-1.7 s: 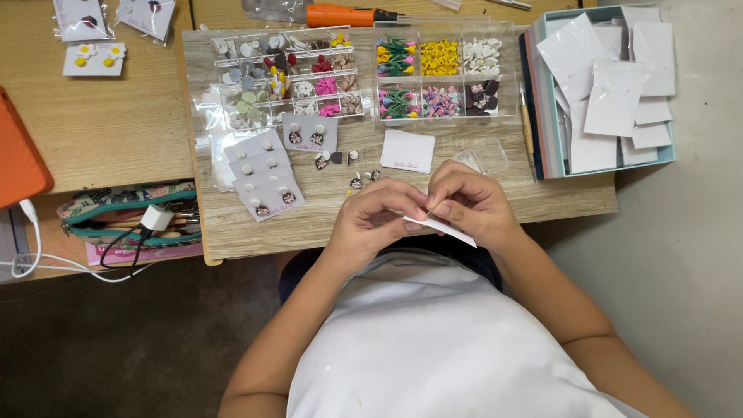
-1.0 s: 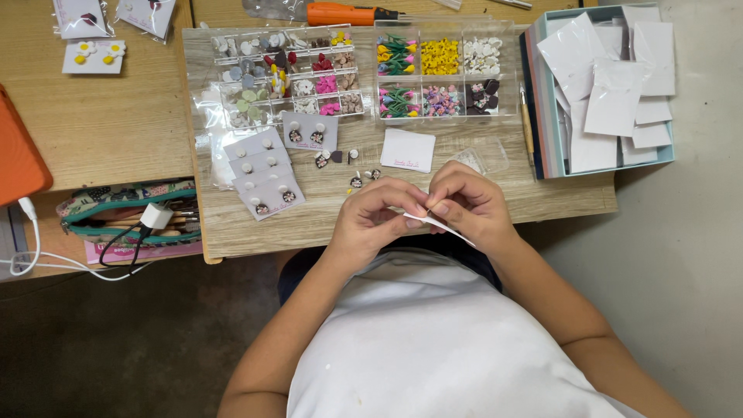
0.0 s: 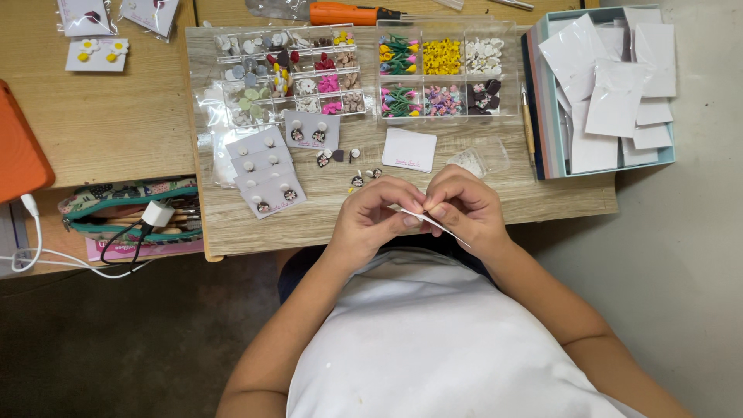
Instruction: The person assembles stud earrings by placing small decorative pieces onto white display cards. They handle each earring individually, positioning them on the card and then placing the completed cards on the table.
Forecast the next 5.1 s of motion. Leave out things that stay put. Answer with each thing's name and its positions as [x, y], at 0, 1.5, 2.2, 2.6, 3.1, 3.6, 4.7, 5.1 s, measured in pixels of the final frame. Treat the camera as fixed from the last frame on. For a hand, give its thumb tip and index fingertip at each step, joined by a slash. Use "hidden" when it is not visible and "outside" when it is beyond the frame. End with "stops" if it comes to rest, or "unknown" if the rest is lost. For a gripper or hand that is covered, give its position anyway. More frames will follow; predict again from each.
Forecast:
white earring display card: [435, 224] [350, 206] [266, 203] [271, 200] [319, 186] [361, 189] [369, 192] [378, 194]
white stud earring with dark floral charm: hidden [333, 208] [252, 216] [276, 205] [305, 192] [348, 193] [357, 199] [364, 202]
white stud earring with dark floral charm: [323, 159] [323, 159] [323, 159] [327, 163] [363, 175] [395, 189] stops
left hand: [421, 218]/[418, 209] [355, 203]/[355, 184] [233, 190]/[266, 181] [262, 192]/[273, 177] [318, 187]/[322, 167] [369, 189]/[368, 169] [377, 193]/[378, 169] [384, 198]/[384, 173]
right hand: [432, 205]/[431, 206] [375, 203]/[374, 199] [307, 167]/[313, 152] [323, 171]/[324, 160] [360, 185]/[362, 176] [393, 191]/[397, 182] [393, 188]/[396, 182] [397, 183]/[411, 171]

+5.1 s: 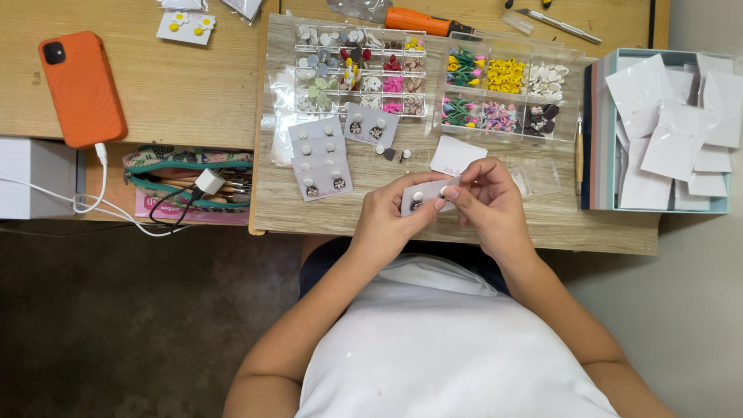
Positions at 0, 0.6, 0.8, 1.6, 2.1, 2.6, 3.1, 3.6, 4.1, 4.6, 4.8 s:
white earring display card: [430, 196] [433, 189] [454, 189] [476, 186] [475, 190] [500, 204] [497, 201] [498, 203] [495, 208] stops
white stud earring with dark floral charm: [417, 202] [415, 190] [435, 190] [455, 188] [456, 192] hidden hidden hidden hidden hidden hidden
white stud earring with dark floral charm: [443, 195] [445, 195] [460, 198] [477, 196] [478, 199] hidden hidden hidden hidden hidden hidden
left hand: [438, 201]/[441, 177] [443, 189]/[441, 174] [462, 192]/[460, 177] [480, 192]/[474, 181] [478, 195]/[475, 186] [506, 217]/[506, 205] [501, 217]/[500, 207] [498, 219]/[498, 209] stops
right hand: [448, 189]/[463, 181] [508, 177]/[505, 170] [532, 181]/[533, 173] [513, 190]/[511, 188] [516, 187]/[520, 186] [518, 200]/[515, 199] [518, 199]/[515, 195] [516, 198]/[518, 196] [513, 202]/[512, 199] [510, 209]/[508, 207] [509, 211]/[507, 208]

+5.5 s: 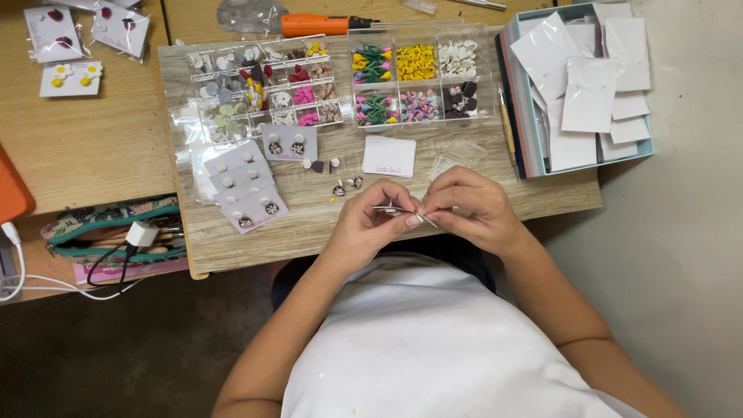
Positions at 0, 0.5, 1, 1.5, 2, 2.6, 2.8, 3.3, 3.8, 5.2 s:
white earring display card: [406, 212] [379, 197] [268, 226] [257, 224] [250, 211] stops
white earring display card: [389, 156] [389, 156] [389, 156] [389, 156] [389, 156] [389, 156] [389, 156] [391, 162] [393, 167] [399, 176]
white stud earring with dark floral charm: hidden [362, 201] [259, 229] [251, 229] [243, 216] stops
white stud earring with dark floral charm: hidden [393, 198] [281, 224] [272, 222] [265, 208] stops
left hand: [420, 218]/[411, 208] [383, 200]/[374, 184] [232, 234]/[229, 228] [237, 247]/[200, 231] [235, 228]/[196, 217] [274, 208]/[239, 190] [348, 183]/[342, 165] [372, 185]/[363, 142] [376, 189]/[369, 146] [377, 189]/[381, 161]
right hand: [423, 213]/[421, 210] [405, 195]/[402, 187] [284, 220]/[277, 204] [277, 234]/[269, 200] [270, 216]/[262, 186] [333, 196]/[330, 179] [381, 175]/[379, 157] [404, 181]/[401, 159] [411, 189]/[408, 170] [407, 190]/[403, 157]

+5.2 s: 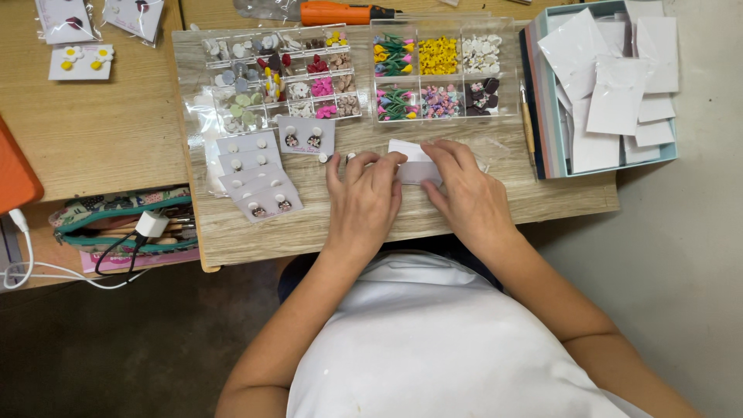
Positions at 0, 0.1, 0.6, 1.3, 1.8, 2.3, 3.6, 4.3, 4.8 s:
white earring display card: [417, 171] [419, 173] [392, 193] [318, 209] [310, 206] [354, 198] [329, 222] [333, 211] [363, 229]
white stud earring with dark floral charm: hidden hidden [368, 178] [353, 182] [361, 183] [359, 210] [313, 225] [316, 216] [344, 233]
white stud earring with dark floral charm: [354, 185] [354, 185] [354, 185] [354, 185] [354, 185] [354, 185] [354, 185] [378, 189] [379, 192]
left hand: [396, 184]/[402, 155] [399, 185]/[405, 160] [363, 202]/[372, 197] [294, 216]/[291, 210] [285, 215]/[286, 203] [326, 211]/[331, 188] [304, 222]/[307, 208] [326, 220]/[313, 201] [361, 233]/[356, 198]
right hand: [426, 186]/[425, 152] [428, 182]/[427, 160] [405, 192]/[403, 189] [359, 185]/[355, 181] [364, 185]/[365, 179] [365, 207]/[365, 204] [357, 183]/[350, 174] [375, 193]/[370, 182] [379, 185]/[369, 179]

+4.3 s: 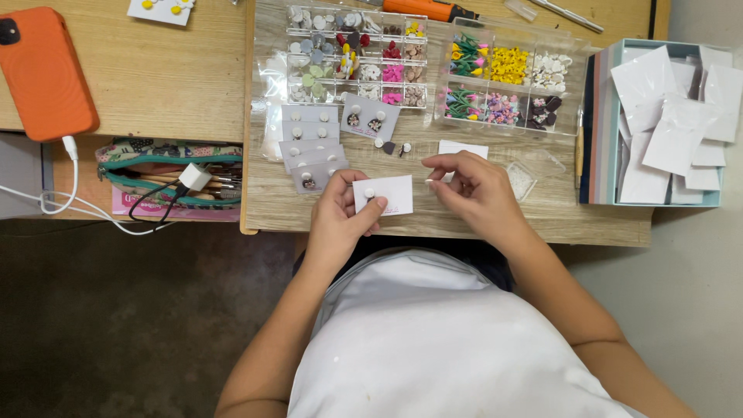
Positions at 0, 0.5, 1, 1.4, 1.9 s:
white earring display card: [383, 195] [416, 217] [421, 224] [398, 195] [414, 205]
white stud earring with dark floral charm: [370, 196] [402, 217] [405, 219] [384, 198] [400, 207]
white stud earring with dark floral charm: [431, 182] [433, 184] [433, 193] [447, 201] [424, 212]
left hand: [380, 201]/[369, 182] [418, 220]/[421, 185] [421, 225]/[427, 185] [398, 200]/[394, 181] [413, 209]/[416, 191]
right hand: [433, 184]/[431, 173] [442, 176]/[433, 168] [436, 195]/[438, 182] [446, 203]/[454, 196] [429, 212]/[434, 208]

